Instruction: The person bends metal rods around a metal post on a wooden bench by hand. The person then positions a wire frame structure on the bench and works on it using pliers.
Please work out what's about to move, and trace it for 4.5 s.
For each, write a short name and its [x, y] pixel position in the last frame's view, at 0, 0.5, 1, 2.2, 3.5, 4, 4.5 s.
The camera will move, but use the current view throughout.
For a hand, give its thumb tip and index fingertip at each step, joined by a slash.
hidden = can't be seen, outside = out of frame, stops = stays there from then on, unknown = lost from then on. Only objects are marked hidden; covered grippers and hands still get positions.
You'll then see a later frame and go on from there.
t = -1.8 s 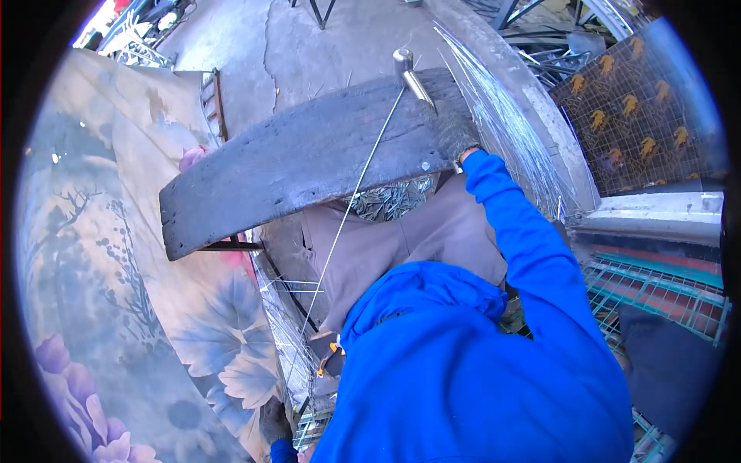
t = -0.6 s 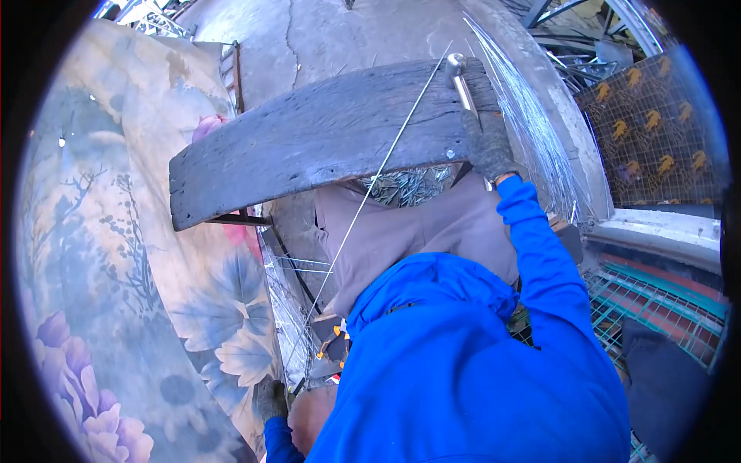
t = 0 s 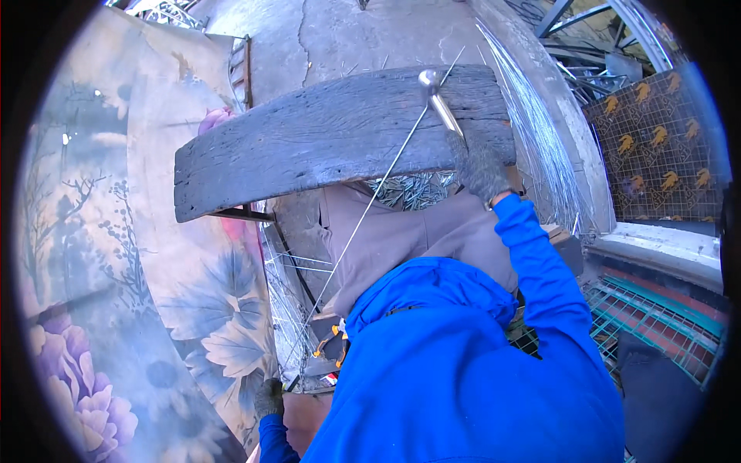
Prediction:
steel hammer: [446, 116] [474, 113] [474, 114] [474, 112] [476, 114] [452, 128] [446, 138]
long thin metal rod: [369, 205] [387, 166] [442, 162] [451, 89] [378, 179] [335, 204] [323, 174]
left hand: [281, 386]/[277, 384] [344, 294]/[337, 295] [445, 140]/[447, 146] [437, 60]/[455, 69] [372, 195]/[380, 203] [333, 233]/[348, 234] [356, 186]/[350, 173]
right hand: [451, 135]/[460, 139] [472, 152]/[476, 133] [473, 136]/[473, 149] [474, 135]/[473, 145] [472, 142]/[475, 139] [459, 149]/[469, 133] [452, 236]/[446, 209]

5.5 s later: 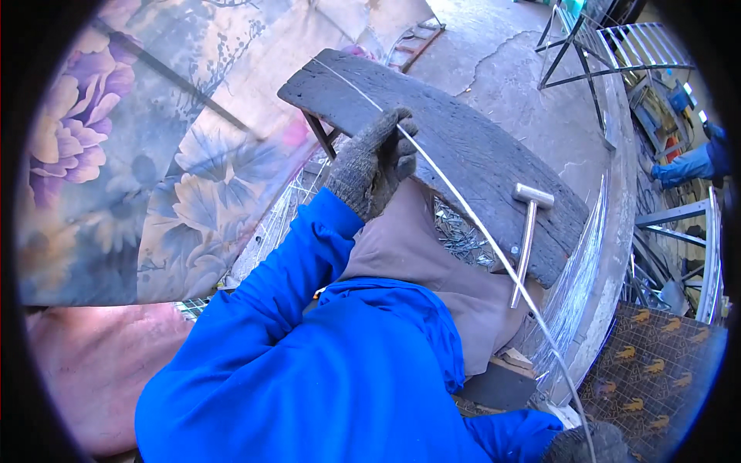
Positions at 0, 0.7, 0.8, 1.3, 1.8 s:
long thin metal rod: [452, 188] [459, 194] [460, 192] [477, 194] [479, 198]
left hand: [388, 114]/[406, 113] [371, 117]/[394, 113] [373, 117]/[395, 113] [393, 118]/[413, 120] [403, 126]/[419, 129]

